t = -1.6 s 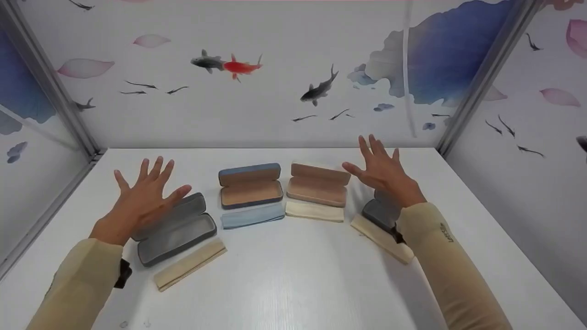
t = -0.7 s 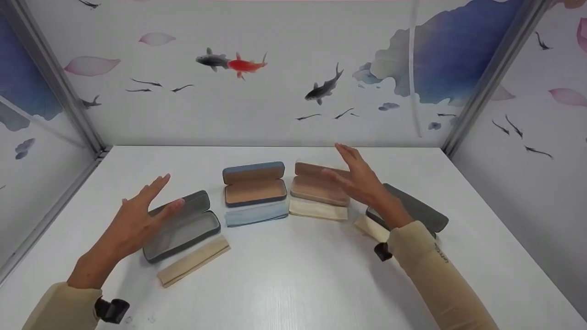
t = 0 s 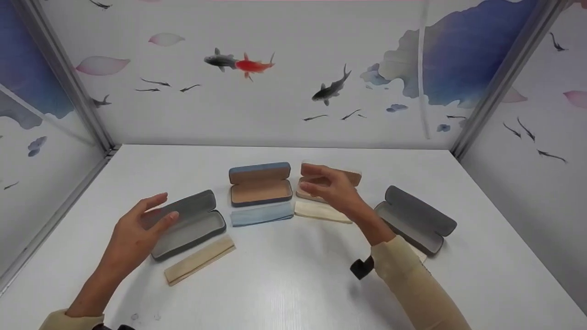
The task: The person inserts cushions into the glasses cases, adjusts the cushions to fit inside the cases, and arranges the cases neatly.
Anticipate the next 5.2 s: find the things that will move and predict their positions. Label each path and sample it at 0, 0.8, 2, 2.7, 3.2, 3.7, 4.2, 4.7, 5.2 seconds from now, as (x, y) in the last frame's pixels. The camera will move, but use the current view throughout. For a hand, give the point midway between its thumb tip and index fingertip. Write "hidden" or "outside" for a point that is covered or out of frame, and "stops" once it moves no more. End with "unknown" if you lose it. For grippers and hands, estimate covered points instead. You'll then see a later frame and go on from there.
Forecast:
folded beige cloth: (200, 260) (200, 260) (200, 260) (200, 261) (196, 256) (190, 241) (187, 230) (186, 229) (186, 234)
left hand: (178, 205) (165, 230) (171, 269) (177, 274) (172, 262) (167, 246) (164, 236) (162, 235) (160, 240)
right hand: (306, 178) (266, 196) (230, 236) (231, 240) (231, 239) (225, 223) (221, 212) stops

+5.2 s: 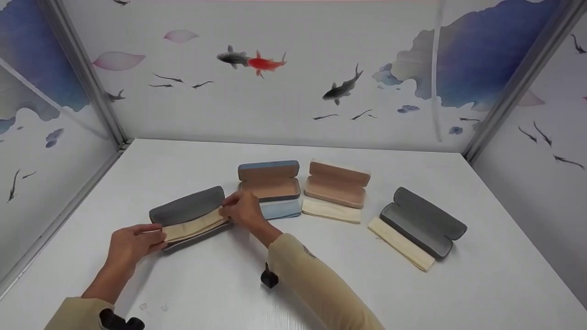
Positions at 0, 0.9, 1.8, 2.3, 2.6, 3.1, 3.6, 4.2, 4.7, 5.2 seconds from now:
left hand: (170, 233) (142, 212) (162, 215) (163, 223) (165, 222) (167, 225) (177, 233) (173, 232) (172, 236) (172, 238)
right hand: (227, 209) (231, 185) (226, 191) (226, 194) (228, 201) (229, 201) (231, 211) (229, 209) (231, 211) (231, 214)

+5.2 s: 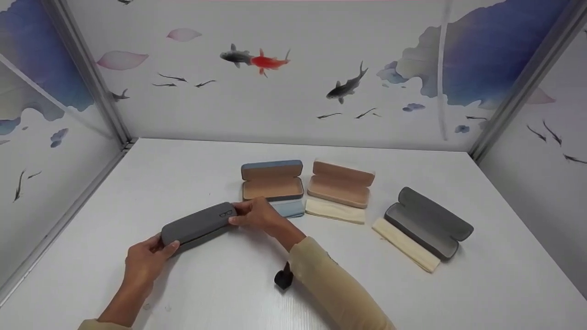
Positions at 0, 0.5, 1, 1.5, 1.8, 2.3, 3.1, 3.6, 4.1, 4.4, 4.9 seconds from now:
left hand: (176, 238) (177, 239) (176, 240) (174, 225) (191, 213) (231, 207) (248, 197) (252, 201) (254, 195) (256, 201) (253, 204)
right hand: (235, 213) (235, 214) (234, 215) (239, 209) (256, 197) (290, 189) (311, 193) (305, 201) (302, 204) (303, 206) (308, 204)

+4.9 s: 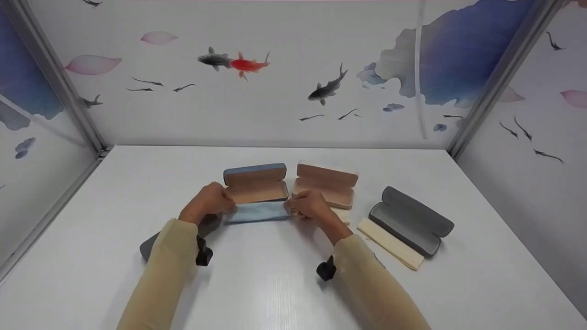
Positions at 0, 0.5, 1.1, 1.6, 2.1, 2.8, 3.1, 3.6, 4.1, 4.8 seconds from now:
folded light blue cloth: (259, 212) (257, 201) (257, 189) (254, 188) (255, 192) stops
left hand: (237, 210) (238, 195) (234, 185) (232, 186) (234, 188) (226, 181) (225, 173) (231, 174) (231, 176) (233, 180)
right hand: (293, 207) (290, 194) (288, 182) (284, 179) (285, 183) (293, 174) (291, 171) (292, 163) (292, 165) (290, 169)

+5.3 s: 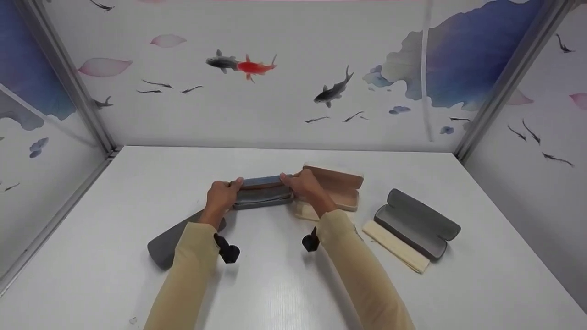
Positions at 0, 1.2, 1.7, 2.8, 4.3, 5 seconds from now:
left hand: (241, 184) (242, 189) (242, 192) (238, 181) (299, 192) (300, 204)
right hand: (291, 178) (292, 186) (291, 188) (292, 180) (359, 192) (358, 207)

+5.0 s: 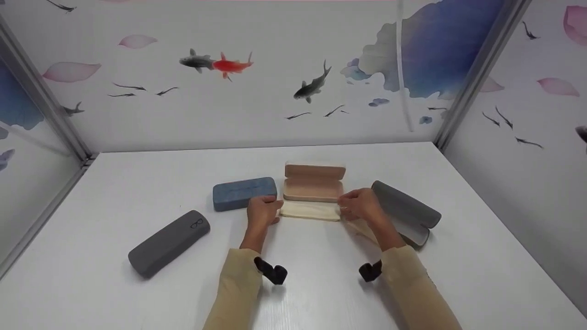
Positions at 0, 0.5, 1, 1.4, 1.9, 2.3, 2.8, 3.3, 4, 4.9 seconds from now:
folded cream cloth: (310, 212) (311, 214) (310, 215) (308, 214) (305, 209) (309, 202) (312, 192) stops
left hand: (285, 201) (288, 206) (290, 207) (287, 205) (283, 202) (288, 196) (291, 186) stops
right hand: (342, 201) (338, 208) (337, 214) (335, 211) (333, 204) (339, 199) (342, 188) stops

